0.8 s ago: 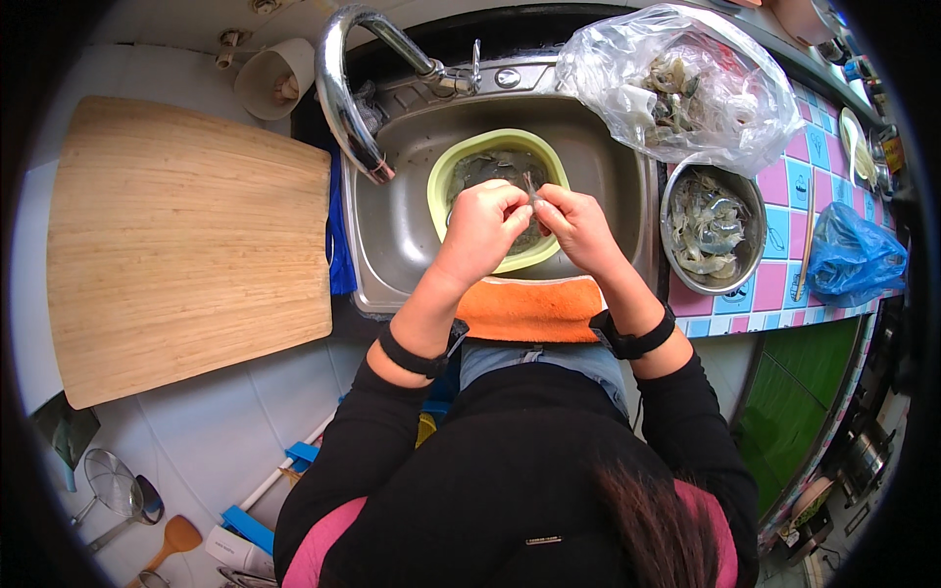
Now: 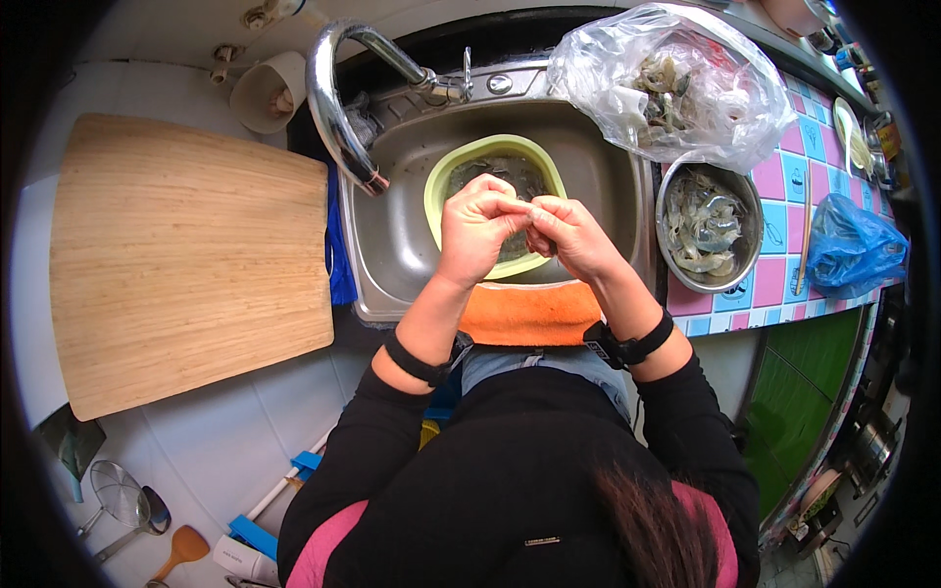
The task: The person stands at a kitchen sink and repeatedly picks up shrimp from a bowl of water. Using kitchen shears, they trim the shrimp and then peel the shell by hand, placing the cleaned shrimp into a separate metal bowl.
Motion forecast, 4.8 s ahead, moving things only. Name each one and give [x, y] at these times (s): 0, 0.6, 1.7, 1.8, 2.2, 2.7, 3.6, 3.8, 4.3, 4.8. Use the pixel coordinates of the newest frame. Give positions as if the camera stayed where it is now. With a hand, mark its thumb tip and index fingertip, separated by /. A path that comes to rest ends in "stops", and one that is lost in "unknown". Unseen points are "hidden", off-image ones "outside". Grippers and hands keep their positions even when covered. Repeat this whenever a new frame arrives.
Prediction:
raw grey shrimp: [531, 218] [538, 201] [566, 190] [564, 190] [572, 194] [585, 207] [581, 184] [594, 197] [610, 221] [510, 200]
left hand: [529, 216]/[528, 207] [521, 193]/[517, 196] [562, 206]/[554, 202] [558, 205]/[551, 202] [558, 210]/[552, 207] [561, 227]/[557, 222] [530, 181]/[547, 174] [558, 165]/[582, 156] [581, 57]/[619, 83] [492, 236]/[496, 192]
right hand: [531, 211]/[533, 232] [538, 207]/[545, 229] [566, 192]/[565, 212] [566, 190]/[564, 211] [575, 184]/[569, 203] [591, 176]/[580, 184] [579, 171]/[570, 171] [588, 183]/[578, 185] [602, 209]/[595, 212] [519, 209]/[521, 207]

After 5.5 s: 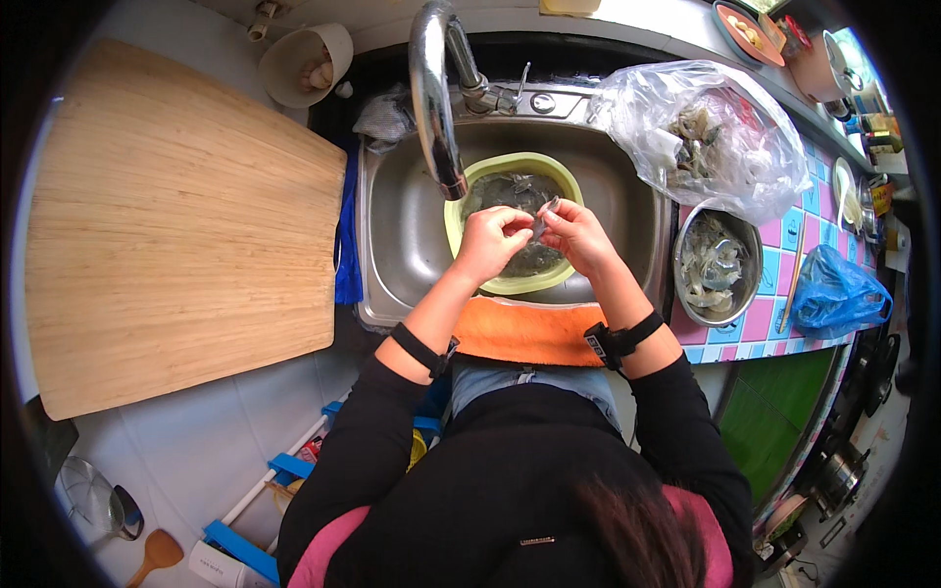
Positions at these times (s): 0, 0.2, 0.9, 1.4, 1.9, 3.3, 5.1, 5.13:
raw grey shrimp: [540, 222] [551, 223] [554, 222] [547, 216] [559, 224] [568, 216] [554, 219] [554, 219]
left hand: [528, 232]/[530, 220] [541, 236]/[541, 223] [542, 233]/[543, 221] [534, 228]/[528, 214] [549, 246]/[548, 238] [550, 237]/[548, 234] stops
right hand: [546, 210]/[542, 214] [562, 205]/[556, 208] [555, 229]/[557, 226] [544, 240]/[553, 224] [561, 224]/[563, 212] [562, 225]/[575, 209] [558, 233]/[559, 215] [558, 233]/[559, 215]

